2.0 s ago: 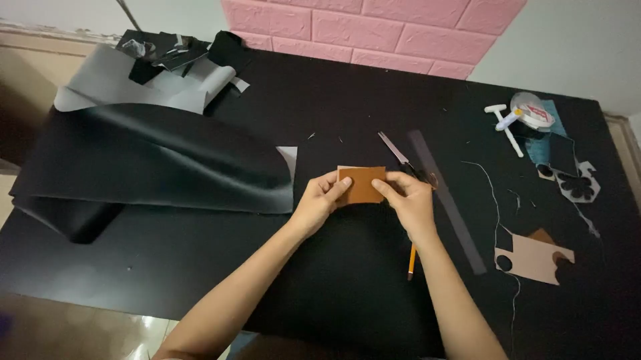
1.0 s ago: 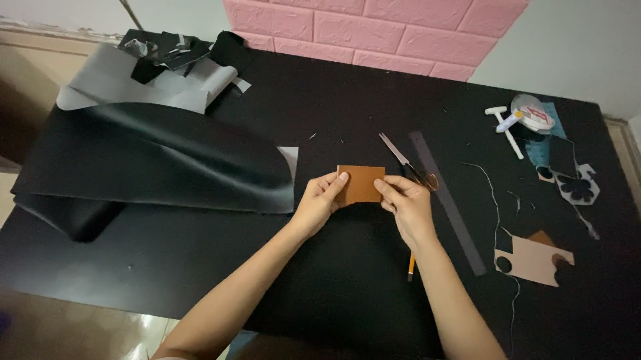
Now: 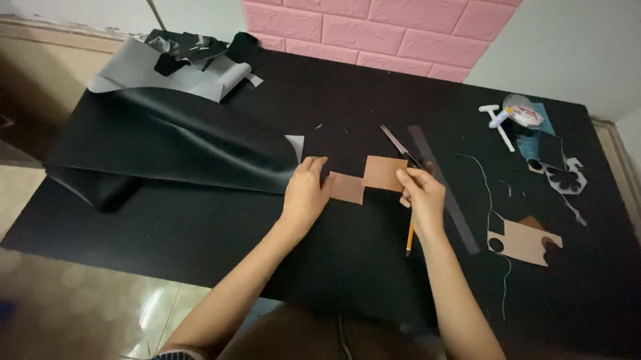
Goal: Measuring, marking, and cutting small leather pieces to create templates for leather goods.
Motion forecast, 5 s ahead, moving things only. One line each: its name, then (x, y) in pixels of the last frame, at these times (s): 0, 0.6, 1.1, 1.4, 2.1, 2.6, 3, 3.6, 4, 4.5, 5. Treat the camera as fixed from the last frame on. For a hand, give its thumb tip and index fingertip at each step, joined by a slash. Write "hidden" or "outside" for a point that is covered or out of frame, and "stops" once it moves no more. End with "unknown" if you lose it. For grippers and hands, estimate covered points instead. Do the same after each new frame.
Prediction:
leather rectangle, brown with beige back: (385, 173) (357, 161) (333, 154) (325, 152) (354, 206) (354, 204) (362, 222) stops
orange pencil: (412, 223) (412, 223) (412, 223) (412, 223) (412, 223) (412, 223) (477, 191) (462, 204) (437, 316) (468, 292) (423, 248)
translucent plastic ruler: (446, 192) (446, 192) (442, 186) (443, 182) (442, 186) (439, 179) (442, 181) (442, 191) (418, 265) (469, 276) (384, 230)
left hand: (331, 176)/(326, 160) (356, 161)/(349, 171) (328, 153)/(337, 141) (319, 155)/(333, 142) (339, 210)/(338, 182) (345, 208)/(331, 195) (363, 256)/(359, 227) (357, 224)/(354, 195) (349, 223)/(352, 202) (354, 263)/(356, 240) (366, 262)/(367, 231)
right hand: (396, 171)/(403, 170) (413, 154)/(402, 156) (436, 150)/(418, 162) (447, 151)/(432, 156) (426, 165)/(427, 161) (414, 196)/(426, 214) (461, 215)/(468, 203) (439, 215)/(453, 221) (409, 340)/(439, 302) (470, 301)/(463, 265) (425, 255)/(414, 228)

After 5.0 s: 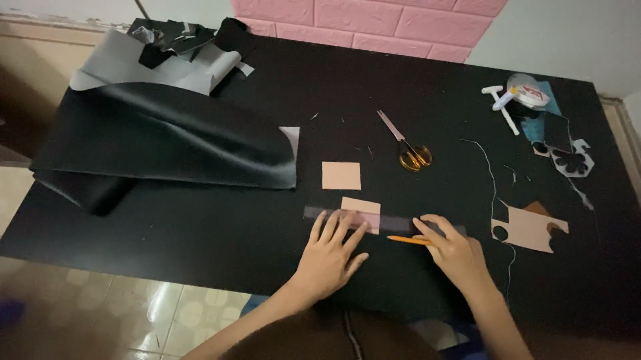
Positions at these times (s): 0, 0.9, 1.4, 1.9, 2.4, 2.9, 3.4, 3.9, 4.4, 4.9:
orange pencil: (426, 242) (428, 234) (428, 234) (429, 235) (428, 189) (399, 181) (384, 179) (373, 173) (394, 174) (410, 178)
translucent plastic ruler: (386, 223) (388, 216) (388, 213) stops
left hand: (367, 257)/(368, 224) (387, 267)/(374, 224) (384, 256)/(369, 216) (384, 256)/(371, 217) (388, 255)/(375, 218) (380, 252)/(375, 222) (382, 253)/(374, 216) (378, 253)/(375, 217) (377, 261)/(374, 216) (370, 256)/(374, 220)
right hand: (428, 246)/(417, 219) (432, 236)/(420, 212) (435, 235)/(421, 211) (433, 236)/(421, 211) (434, 196)/(425, 190) (373, 164)/(362, 178) (354, 169)/(354, 187) (343, 173)/(346, 187) (365, 171)/(373, 193) (386, 169)/(385, 196)

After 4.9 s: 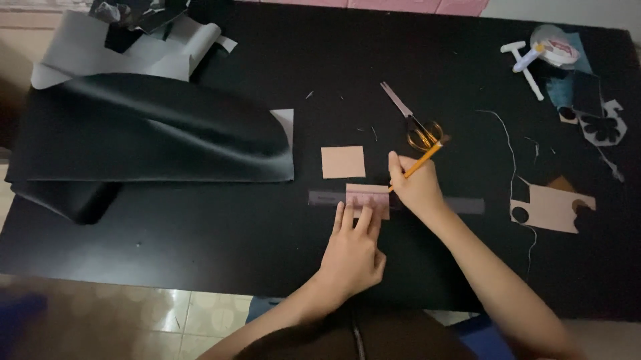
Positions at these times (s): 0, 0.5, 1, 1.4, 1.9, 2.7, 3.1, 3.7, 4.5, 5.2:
leather rectangle, brown with beige back: (368, 200) (358, 200) (358, 200) (366, 201) (366, 206) (368, 209) (374, 217) (378, 213) stops
orange pencil: (418, 164) (386, 163) (385, 163) (404, 159) (443, 254) (539, 285) (405, 260) (368, 277) (448, 200) (414, 184)
translucent plastic ruler: (396, 202) (397, 204) (396, 204) (396, 202) (395, 215) (492, 210) (375, 197) (356, 210) stops
left hand: (376, 254)/(379, 213) (377, 253)/(380, 214) (377, 254)/(378, 216) (379, 255)/(379, 217) (377, 268)/(379, 228) (371, 254)/(370, 216) (355, 234)/(363, 218) (351, 199)/(353, 195) (366, 239)/(355, 198) (365, 237)/(355, 196)
right hand: (390, 155)/(391, 184) (354, 154)/(356, 184) (352, 154)/(353, 184) (373, 157)/(376, 185) (421, 248)/(414, 211) (515, 250)/(519, 232) (405, 241)/(401, 216) (354, 256)/(353, 231) (408, 170)/(389, 173) (373, 172)/(378, 199)

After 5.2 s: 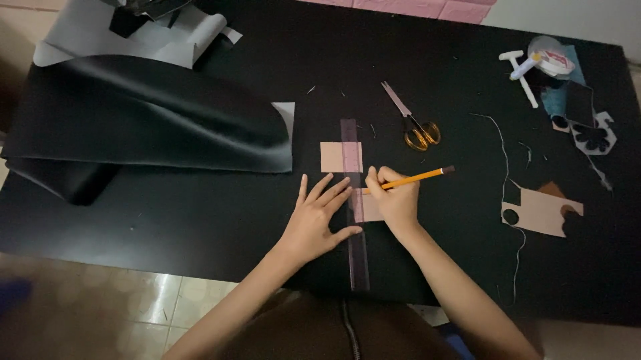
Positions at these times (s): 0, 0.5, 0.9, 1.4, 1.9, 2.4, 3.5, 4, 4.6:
orange pencil: (409, 181) (405, 183) (404, 185) (404, 183) (450, 176) (455, 192) (432, 183) (432, 180) (450, 182)
translucent plastic ruler: (355, 204) (355, 203) (355, 203) (355, 205) (354, 205) (370, 205) stops
left hand: (359, 231)/(351, 191) (359, 231)/(352, 191) (358, 230)/(351, 190) (359, 230)/(351, 190) (361, 232)/(350, 191) (378, 232)/(363, 190) (382, 230)/(366, 185) stops
right hand: (370, 168)/(373, 194) (369, 171)/(374, 195) (370, 169)/(377, 194) (370, 169)/(378, 195) (404, 157)/(402, 179) (417, 173)/(403, 190) (396, 167)/(398, 195) (397, 166)/(398, 193) (408, 163)/(404, 177)

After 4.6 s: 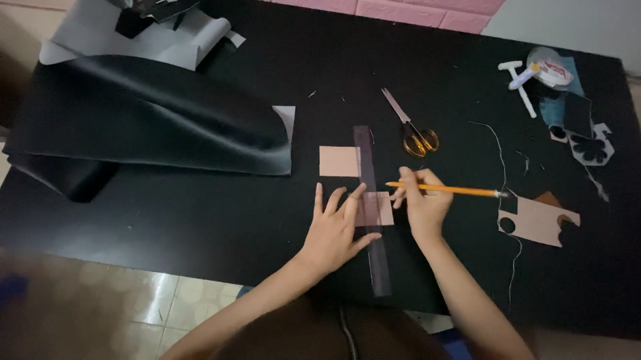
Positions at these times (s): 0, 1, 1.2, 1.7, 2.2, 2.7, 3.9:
leather rectangle, brown with beige back: (375, 209) (375, 209) (375, 208) (376, 210) (402, 100) (417, 48) outside
orange pencil: (446, 189) (468, 169) (466, 170) (457, 155) stops
translucent plastic ruler: (371, 210) (316, 204) stops
scissors with amber handles: (410, 125) (410, 125) (410, 125) (409, 126) (431, 84) (504, 46) (385, 112)
left hand: (378, 234)/(363, 189) (370, 225)/(361, 190) (365, 221)/(361, 192) (365, 210)/(367, 186) (399, 103)/(400, 81) (392, 58)/(398, 46) outside/(330, 2)
right hand: (405, 169)/(401, 183) (450, 168)/(455, 191) (447, 171)/(451, 195) (416, 141)/(423, 142) (432, 112)/(437, 104) (442, 64)/(453, 75) (364, 145)/(389, 156)

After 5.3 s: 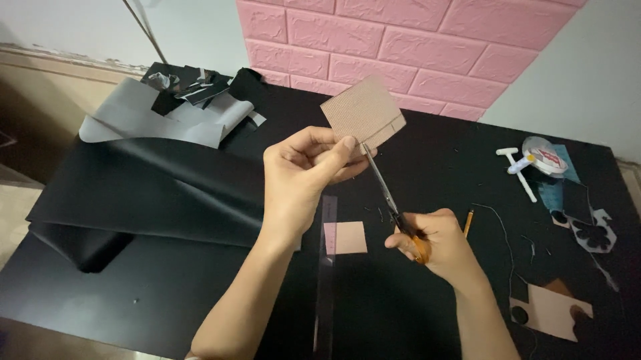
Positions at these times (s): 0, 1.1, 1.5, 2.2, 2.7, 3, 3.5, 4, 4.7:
leather rectangle, brown with beige back: (363, 117) (350, 111) (356, 116) (358, 114) (359, 121) (357, 119) (359, 121) (333, 116) (372, 131)
scissors with amber handles: (397, 217) (414, 218) (413, 216) (410, 212) (411, 214) (411, 213) (411, 213) (413, 217) (414, 219)
left hand: (355, 142)/(356, 138) (335, 140)/(339, 108) (340, 141)/(343, 109) (345, 141)/(348, 119) (350, 132)/(350, 112) (352, 132)/(350, 113) (352, 132)/(351, 111) (326, 129)/(324, 117) (368, 148)/(362, 137)
right hand: (378, 242)/(403, 257) (398, 258)/(416, 261) (391, 249)/(413, 260) (391, 242)/(409, 254) (392, 238)/(414, 257) (390, 237)/(413, 252) (390, 239)/(414, 254) (399, 243)/(415, 250) (392, 254)/(417, 255)

